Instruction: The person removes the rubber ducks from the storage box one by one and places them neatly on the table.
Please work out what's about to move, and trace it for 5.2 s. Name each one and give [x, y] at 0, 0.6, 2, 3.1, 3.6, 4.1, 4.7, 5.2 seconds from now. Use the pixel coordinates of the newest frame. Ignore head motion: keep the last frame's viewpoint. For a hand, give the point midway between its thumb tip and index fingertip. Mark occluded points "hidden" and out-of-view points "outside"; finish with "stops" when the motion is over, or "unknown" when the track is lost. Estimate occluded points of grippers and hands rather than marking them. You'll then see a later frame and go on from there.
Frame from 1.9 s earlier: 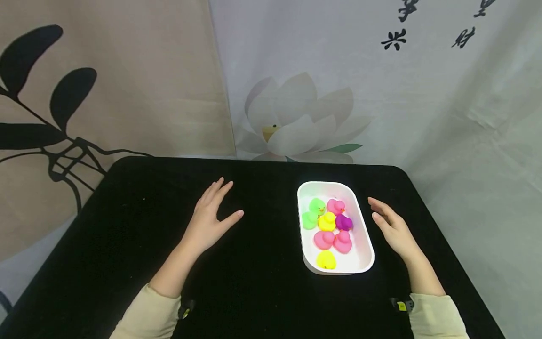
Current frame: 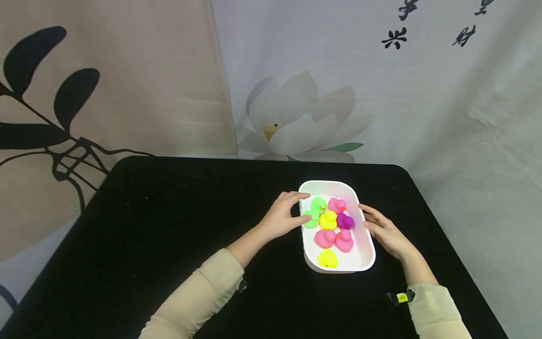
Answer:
green rubber duck: [312, 219] [312, 219] [313, 215] [312, 208] [305, 202] [291, 201] [281, 199] [275, 199]
left hand: [305, 207] [309, 210] [311, 214] [311, 206] [302, 200] [290, 198] [279, 197] [273, 197]

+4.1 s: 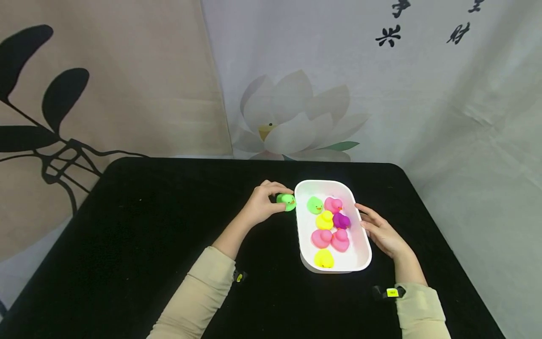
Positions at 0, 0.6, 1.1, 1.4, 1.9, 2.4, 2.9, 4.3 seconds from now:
green rubber duck: [286, 202] [276, 199] [271, 199] [270, 201] [270, 202] stops
left hand: [285, 198] [274, 198] [268, 198] [267, 199] [267, 200] [265, 202] [264, 202] [304, 230]

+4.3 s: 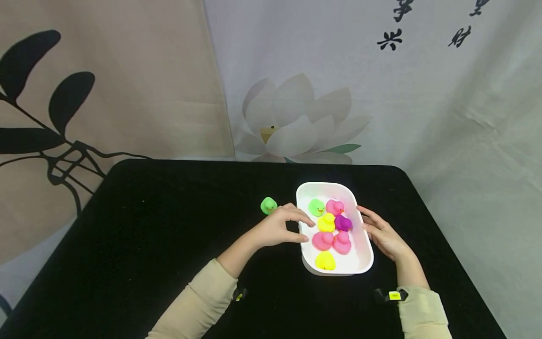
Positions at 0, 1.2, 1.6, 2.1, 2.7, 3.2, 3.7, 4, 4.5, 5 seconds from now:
yellow rubber duck: [325, 262] [325, 262] [325, 262] [327, 263] [327, 261] [328, 255] [322, 245] [312, 237] [287, 224] [267, 215]
left hand: [306, 232] [324, 259] [324, 262] [324, 263] [325, 259] [326, 253] [318, 243] [307, 236] [282, 224] [262, 215]

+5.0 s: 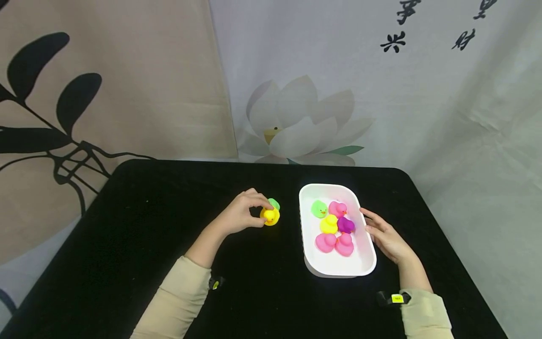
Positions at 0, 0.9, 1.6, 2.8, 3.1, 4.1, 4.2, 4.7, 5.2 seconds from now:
yellow rubber duck: [270, 216] [255, 204] stops
left hand: [264, 216] [249, 203] [248, 205] [247, 200] [251, 198] [300, 220] [304, 223] [319, 232] [326, 235]

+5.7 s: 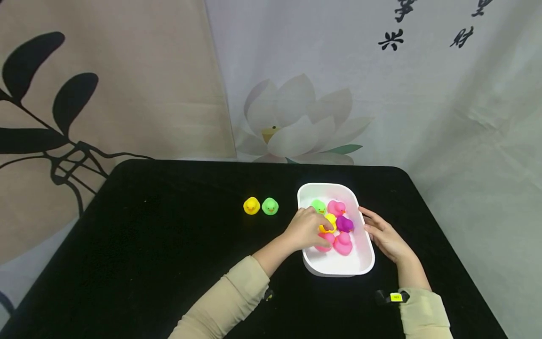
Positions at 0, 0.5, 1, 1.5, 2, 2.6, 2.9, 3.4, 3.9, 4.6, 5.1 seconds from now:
pink rubber duck: [325, 241] [326, 241] [326, 240] [326, 236] [325, 233] [316, 225] [309, 225] [292, 225] [272, 218] [245, 205] [235, 201]
left hand: [327, 236] [327, 237] [327, 236] [328, 234] [327, 232] [318, 226] [310, 226] [293, 226] [271, 219] [244, 206] [232, 199]

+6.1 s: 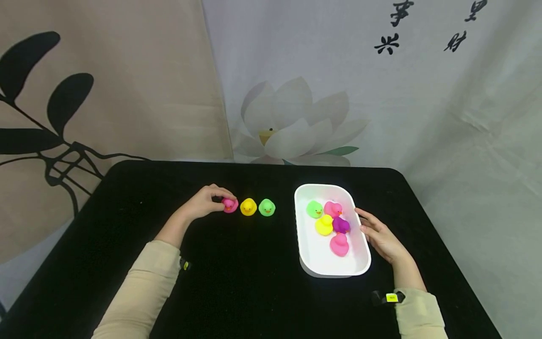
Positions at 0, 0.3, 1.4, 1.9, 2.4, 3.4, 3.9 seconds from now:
left hand: [226, 202] [227, 204] [225, 203] [231, 200] [250, 204] [301, 224] [318, 230]

